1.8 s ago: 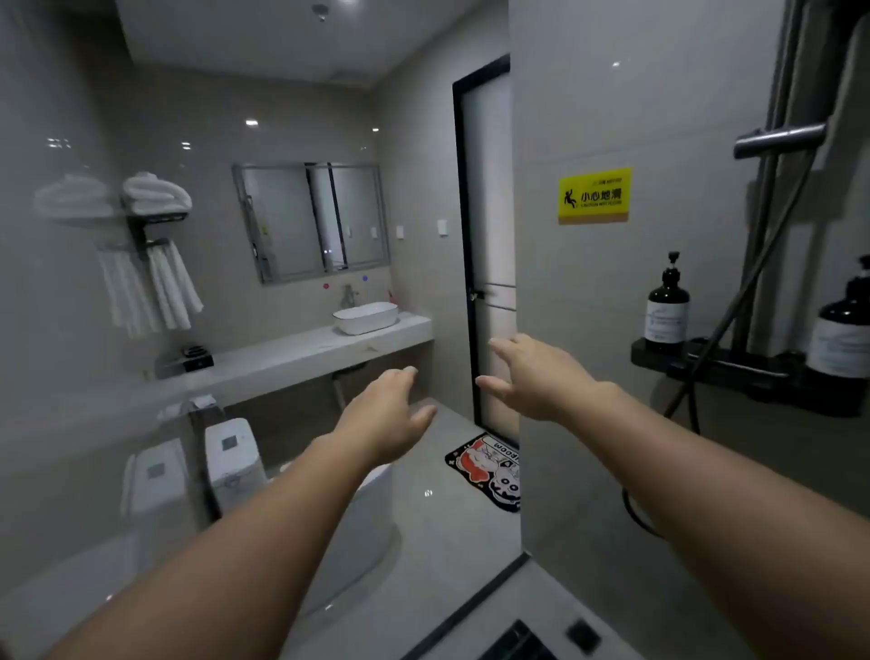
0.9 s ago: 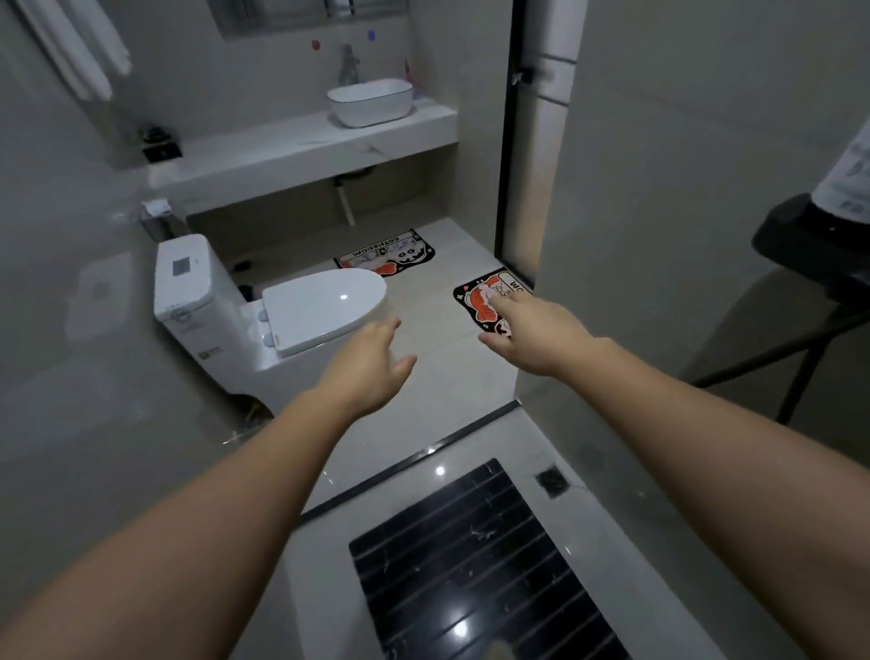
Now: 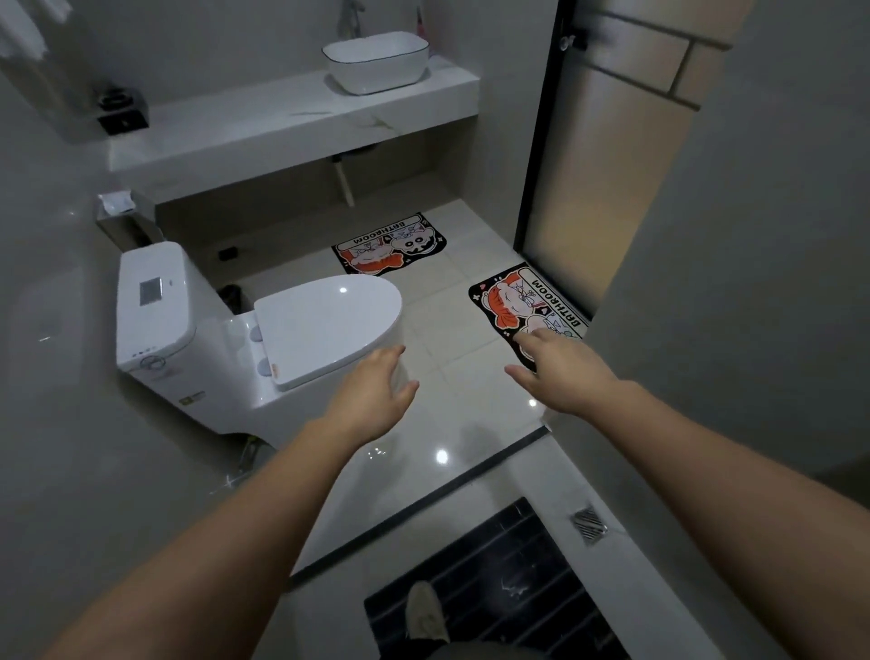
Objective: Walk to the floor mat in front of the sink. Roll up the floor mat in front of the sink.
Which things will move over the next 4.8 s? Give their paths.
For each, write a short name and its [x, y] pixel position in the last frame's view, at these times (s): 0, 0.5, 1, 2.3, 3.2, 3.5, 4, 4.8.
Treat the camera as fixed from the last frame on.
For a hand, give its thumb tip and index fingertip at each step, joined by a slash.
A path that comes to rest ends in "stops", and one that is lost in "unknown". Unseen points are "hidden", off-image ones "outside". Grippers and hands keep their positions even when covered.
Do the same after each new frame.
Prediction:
left hand: [416, 377]/[400, 341] [424, 311]/[413, 288] [455, 244]/[437, 228] [406, 143]/[395, 134] [385, 114]/[376, 111] [364, 110]/[356, 106] [360, 116]/[357, 115] [369, 188]/[365, 188]
right hand: [505, 363]/[517, 339] [502, 301]/[511, 282] [508, 230]/[512, 220] [454, 128]/[458, 122] [429, 104]/[431, 101] [399, 101]/[402, 100] [391, 110]/[392, 112] [383, 185]/[383, 186]

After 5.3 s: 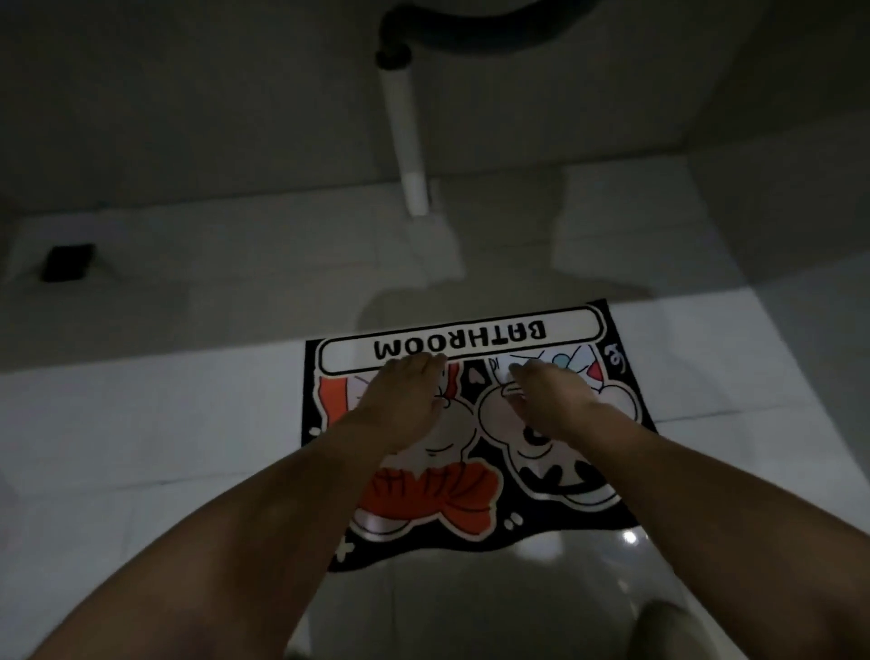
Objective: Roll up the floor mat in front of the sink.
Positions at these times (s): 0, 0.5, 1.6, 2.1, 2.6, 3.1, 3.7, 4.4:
cartoon bathroom mat: [473, 429] [471, 435] [509, 415] [498, 400] [485, 393] [482, 383] stops
left hand: [444, 395]/[441, 350] [502, 382]/[510, 342] [523, 377]/[508, 275] [445, 291]/[477, 278] [429, 280]/[467, 255] [412, 275]/[435, 258] [441, 286]/[447, 269] [442, 290]/[451, 277]
right hand: [511, 393]/[517, 368] [640, 429]/[656, 415] [563, 316]/[517, 290] [549, 277]/[536, 264] [560, 288]/[497, 245] [561, 286]/[533, 261] [564, 296]/[527, 270] [539, 302]/[522, 275]

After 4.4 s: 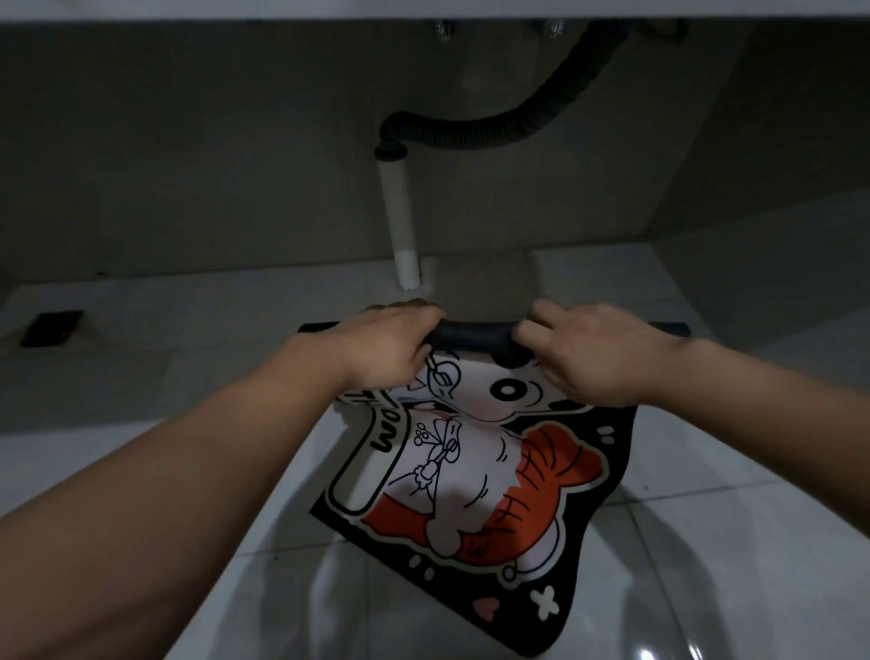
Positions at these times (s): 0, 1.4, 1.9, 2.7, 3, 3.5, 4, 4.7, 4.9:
cartoon bathroom mat: [476, 442] [486, 420] [465, 408] [467, 397] [464, 378] [464, 375] [471, 365] [467, 361] [464, 370]
left hand: [433, 345]/[442, 333] [446, 369]/[445, 338] [432, 358]/[440, 339] [439, 376]/[436, 356] [439, 356]/[446, 332] [428, 355]/[439, 333] [445, 378]/[456, 337] [456, 385]/[452, 350] [439, 361]/[448, 333]
right hand: [530, 355]/[512, 330] [480, 355]/[481, 323] [501, 346]/[495, 322] [489, 356]/[483, 336] [503, 385]/[486, 332] [487, 367]/[476, 328] [505, 348]/[492, 328] [505, 354]/[490, 334] [490, 386]/[481, 351]

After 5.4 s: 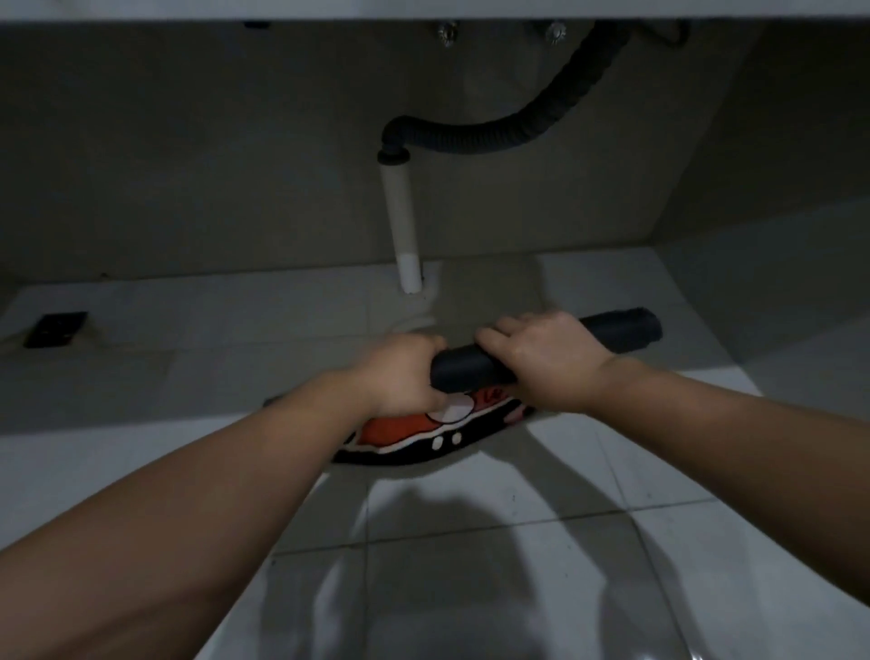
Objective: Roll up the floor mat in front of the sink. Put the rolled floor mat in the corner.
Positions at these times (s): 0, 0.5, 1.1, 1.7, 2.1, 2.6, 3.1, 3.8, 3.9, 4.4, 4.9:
cartoon bathroom mat: [465, 374] [472, 365] [476, 368] [577, 344] [744, 344] [841, 351] [777, 365] [774, 357] [780, 356] [827, 427] [827, 427]
left hand: [453, 399]/[445, 369] [468, 397]/[459, 349] [463, 390]/[454, 356] [518, 354]/[499, 353] [721, 345]/[708, 369] [813, 366]/[779, 358] [764, 371]/[744, 379] [750, 398]/[750, 383] [740, 416]/[745, 390] [838, 498]/[863, 502] outside
right hand: [503, 375]/[487, 346] [506, 373]/[491, 339] [512, 376]/[492, 342] [593, 388]/[603, 360] [723, 394]/[735, 371] [830, 407]/[821, 369] [794, 433]/[790, 401] [784, 423]/[775, 407] [792, 433]/[785, 403] outside outside

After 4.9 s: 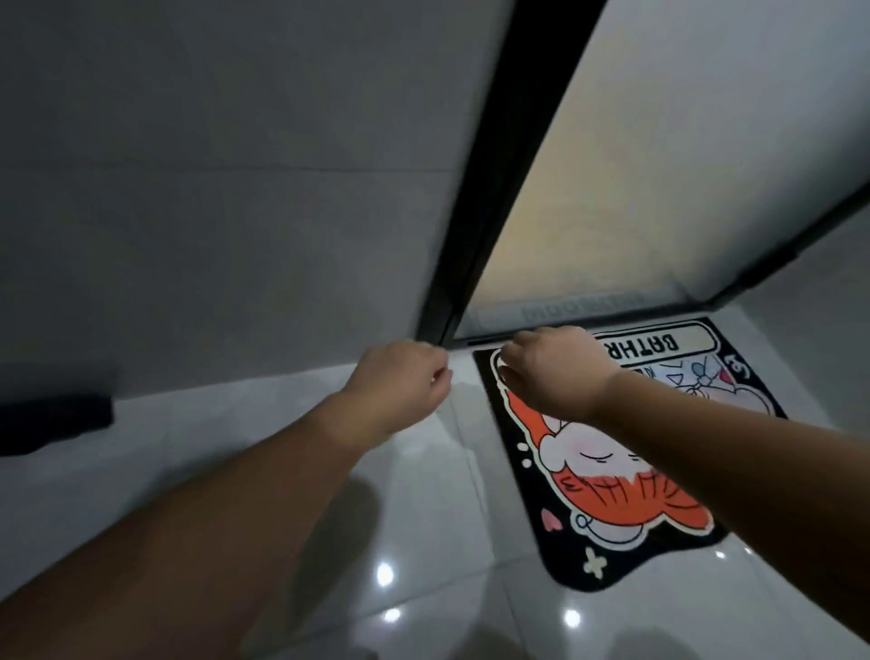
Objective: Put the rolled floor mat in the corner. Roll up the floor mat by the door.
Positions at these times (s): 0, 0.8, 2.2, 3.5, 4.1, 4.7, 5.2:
cartoon bathroom mat: [632, 442] [632, 442] [591, 451] [749, 416] [754, 416] [750, 422] [737, 413]
left hand: [453, 363]/[438, 371] [744, 357]/[750, 314] [757, 377]/[776, 360] [829, 286]/[855, 294] [852, 311]/[860, 299] outside/[858, 301] [821, 293]/[846, 287]
right hand: [504, 365]/[519, 366] [751, 344]/[749, 303] [789, 435]/[795, 435] outside outside outside outside

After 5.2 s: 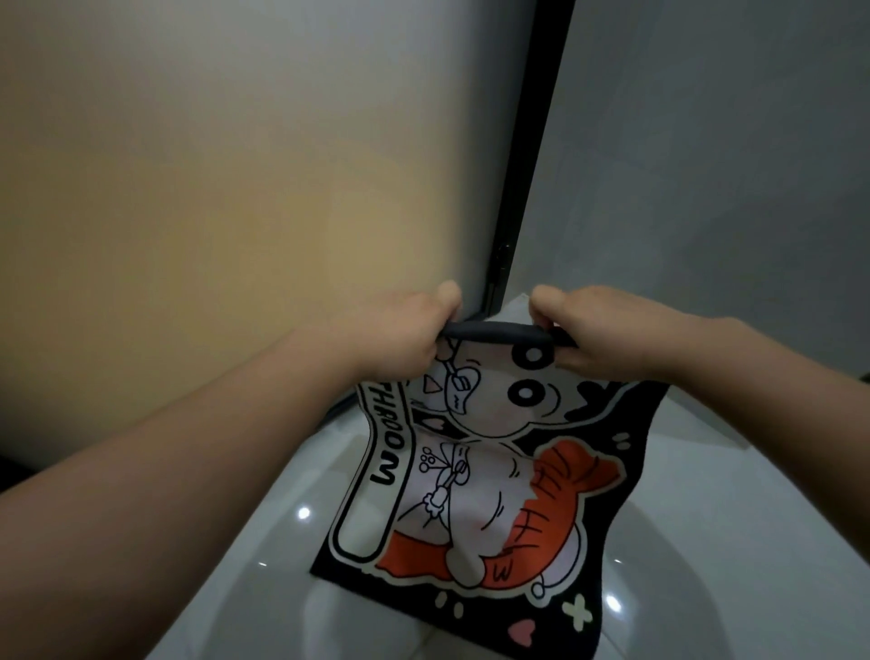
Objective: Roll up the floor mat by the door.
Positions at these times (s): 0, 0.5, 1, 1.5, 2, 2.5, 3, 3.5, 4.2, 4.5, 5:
cartoon bathroom mat: [483, 456] [483, 451] [490, 440] [486, 436] [483, 411] [493, 405] [487, 394] [486, 380] [483, 376] [478, 368] [486, 370]
left hand: [431, 333]/[444, 320] [437, 340]/[446, 323] [483, 349]/[473, 320] [441, 346]/[448, 327] [477, 327]/[471, 311] [465, 385]/[468, 351] [480, 383]/[472, 343] [476, 347]/[472, 319] [468, 353]/[468, 321] [452, 386]/[460, 358] [467, 376]/[466, 345]
right hand: [549, 345]/[545, 325] [537, 343]/[530, 327] [533, 354]/[548, 326] [534, 353]/[538, 332] [522, 358]/[510, 290] [525, 345]/[503, 324] [515, 352]/[508, 336] [508, 375]/[506, 348] [506, 369]/[492, 343] [506, 348]/[493, 330] [511, 357]/[502, 336]

